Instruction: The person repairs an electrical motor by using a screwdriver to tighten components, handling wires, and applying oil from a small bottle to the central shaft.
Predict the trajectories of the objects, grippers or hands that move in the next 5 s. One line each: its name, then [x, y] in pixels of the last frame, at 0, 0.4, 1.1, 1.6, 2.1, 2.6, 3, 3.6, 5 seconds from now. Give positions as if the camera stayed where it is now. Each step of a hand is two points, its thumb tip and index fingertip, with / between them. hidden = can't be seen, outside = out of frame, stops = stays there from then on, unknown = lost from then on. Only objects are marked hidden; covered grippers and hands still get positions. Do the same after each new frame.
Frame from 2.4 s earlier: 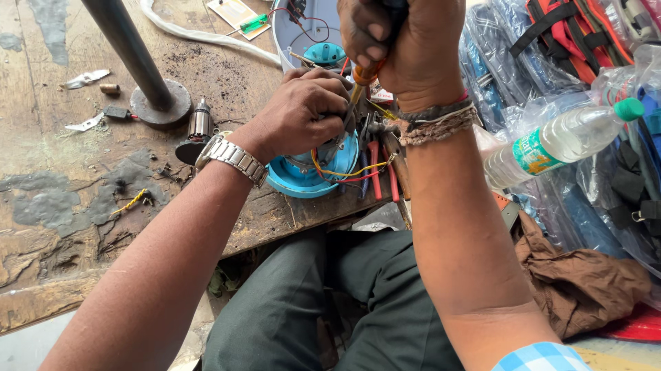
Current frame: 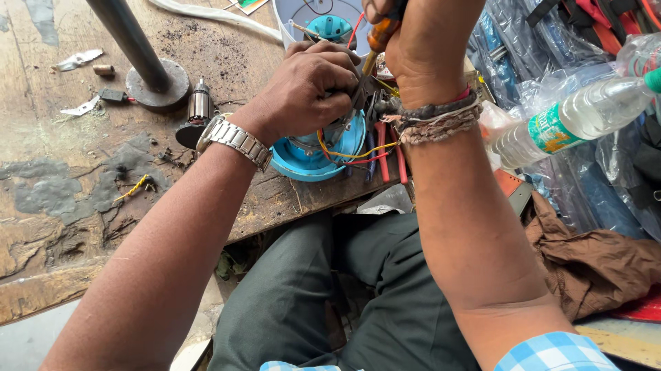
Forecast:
screwdriver with black and orange handle: [380, 37] [361, 68] [377, 50] [370, 51] [374, 52] [378, 49] [382, 52] [381, 45] [381, 52]
right hand: outside outside/[403, 4] outside/[426, 7] outside/[411, 11] outside/[387, 3] outside/[421, 9] outside outside outside

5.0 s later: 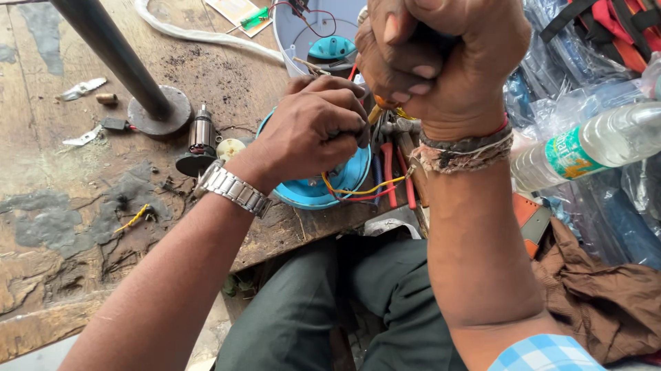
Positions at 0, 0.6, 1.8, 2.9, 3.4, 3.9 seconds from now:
screwdriver with black and orange handle: [384, 102] [382, 99] [401, 91] [540, 102] [567, 108] [488, 76]
left hand: [352, 145]/[355, 139] [352, 147]/[356, 140] [354, 150]/[362, 133] [344, 118]/[321, 106] [322, 129]/[369, 117] [387, 84]/[394, 90]
right hand: outside/[404, 39] outside/[401, 38] outside [559, 91]/outside outside outside/[587, 4]

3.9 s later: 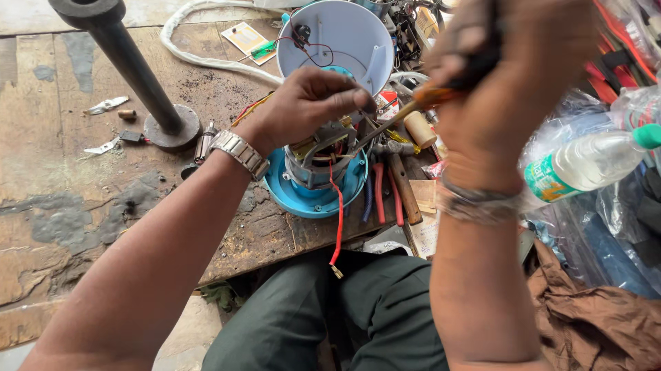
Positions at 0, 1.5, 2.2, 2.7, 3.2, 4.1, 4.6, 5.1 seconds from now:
screwdriver with black and orange handle: [434, 95] [387, 89] [382, 91] [392, 87] [411, 117] [429, 148] [432, 158] hidden
metal electric motor with wires: [318, 150] [318, 150] [318, 150] [318, 150] [318, 150] [318, 150] [329, 147] [309, 102]
left hand: [363, 102]/[371, 109] [357, 138]/[366, 125] [355, 137]/[365, 125] [355, 137]/[367, 126] [365, 122]/[375, 90] [309, 198]/[254, 141] [351, 170]/[259, 121] [298, 110]/[252, 82]
right hand: [525, 6]/[505, 39] outside/[429, 27] outside/[416, 38] outside/[425, 31] unknown

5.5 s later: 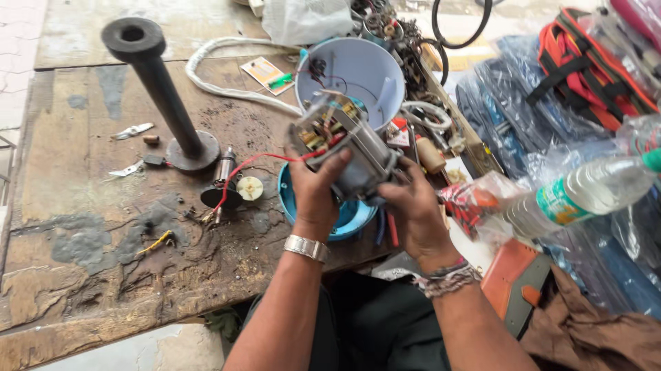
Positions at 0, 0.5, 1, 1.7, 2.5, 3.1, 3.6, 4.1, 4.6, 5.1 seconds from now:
metal electric motor with wires: [343, 146] [356, 153] [349, 156] [351, 156] [350, 158] [349, 156] [344, 149] [338, 147] [333, 146] [332, 148]
small oil bottle with red cap: [429, 155] [429, 155] [429, 155] [429, 155] [429, 155] [429, 155] [433, 153] [483, 141] [451, 156] [411, 160]
left hand: [346, 154]/[302, 118] [360, 159]/[312, 120] [349, 159]/[310, 118] [345, 158]/[311, 118] [341, 162]/[314, 120] [338, 161]/[319, 123] [335, 157]/[315, 127] [335, 153]/[292, 121] [338, 143]/[280, 126] [342, 144]/[281, 124]
right hand: [387, 184]/[386, 153] [413, 171]/[388, 162] [412, 170]/[388, 154] [406, 181]/[382, 165] [411, 171]/[389, 157] [412, 175]/[395, 154] [430, 158]/[453, 139] [494, 147]/[493, 134] [466, 159]/[475, 135] [415, 167]/[435, 129]

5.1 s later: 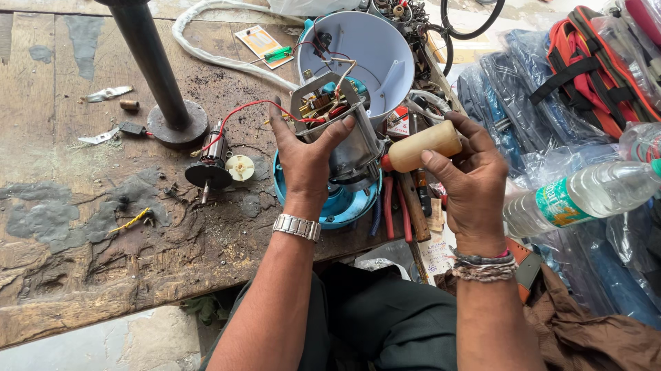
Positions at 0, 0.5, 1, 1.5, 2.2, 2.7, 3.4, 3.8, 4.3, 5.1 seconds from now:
small oil bottle with red cap: [421, 147] [419, 148] [421, 146] [424, 145] [470, 141] [477, 140] [472, 143] [461, 142] [463, 141] [455, 148]
left hand: [348, 125]/[279, 99] [349, 124]/[280, 98] [349, 125]/[281, 99] [350, 125]/[284, 98] [350, 126]/[285, 98] [348, 125]/[288, 96] [285, 109]/[313, 95] [286, 108]/[314, 94] stops
right hand: [425, 155]/[448, 116] [421, 155]/[447, 114] [421, 155]/[447, 113] [421, 156]/[449, 114] [485, 145]/[491, 128] [499, 144]/[489, 132] [475, 156]/[532, 124] [458, 155]/[513, 122] [459, 153]/[511, 121] [447, 164]/[501, 125]

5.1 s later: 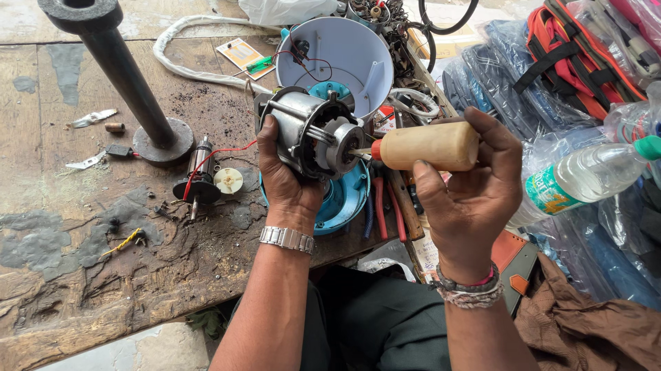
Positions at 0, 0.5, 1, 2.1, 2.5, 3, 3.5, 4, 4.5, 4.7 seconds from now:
metal electric motor with wires: [310, 132] [311, 132] [308, 133] [312, 131] [310, 135] [308, 137] [312, 137] [314, 137] [325, 142] [325, 141]
small oil bottle with red cap: [427, 147] [418, 150] [427, 148] [458, 142] [436, 151] [416, 153] [410, 155] [417, 154] [446, 151] [450, 152]
left hand: [266, 120]/[292, 104] [267, 120]/[295, 101] [266, 121]/[292, 106] [264, 122]/[296, 105] [256, 129]/[304, 101] [257, 135]/[307, 111] [260, 135]/[309, 111] [262, 133]/[308, 112] [277, 126]/[321, 112] [277, 126]/[320, 113]
right hand: [421, 164]/[470, 121] [409, 170]/[458, 127] [420, 166]/[471, 123] [449, 159]/[512, 115] [431, 169]/[498, 130] [406, 172]/[466, 129] [403, 175]/[460, 130] [409, 172]/[469, 129] [440, 170]/[504, 127] [444, 170]/[505, 127]

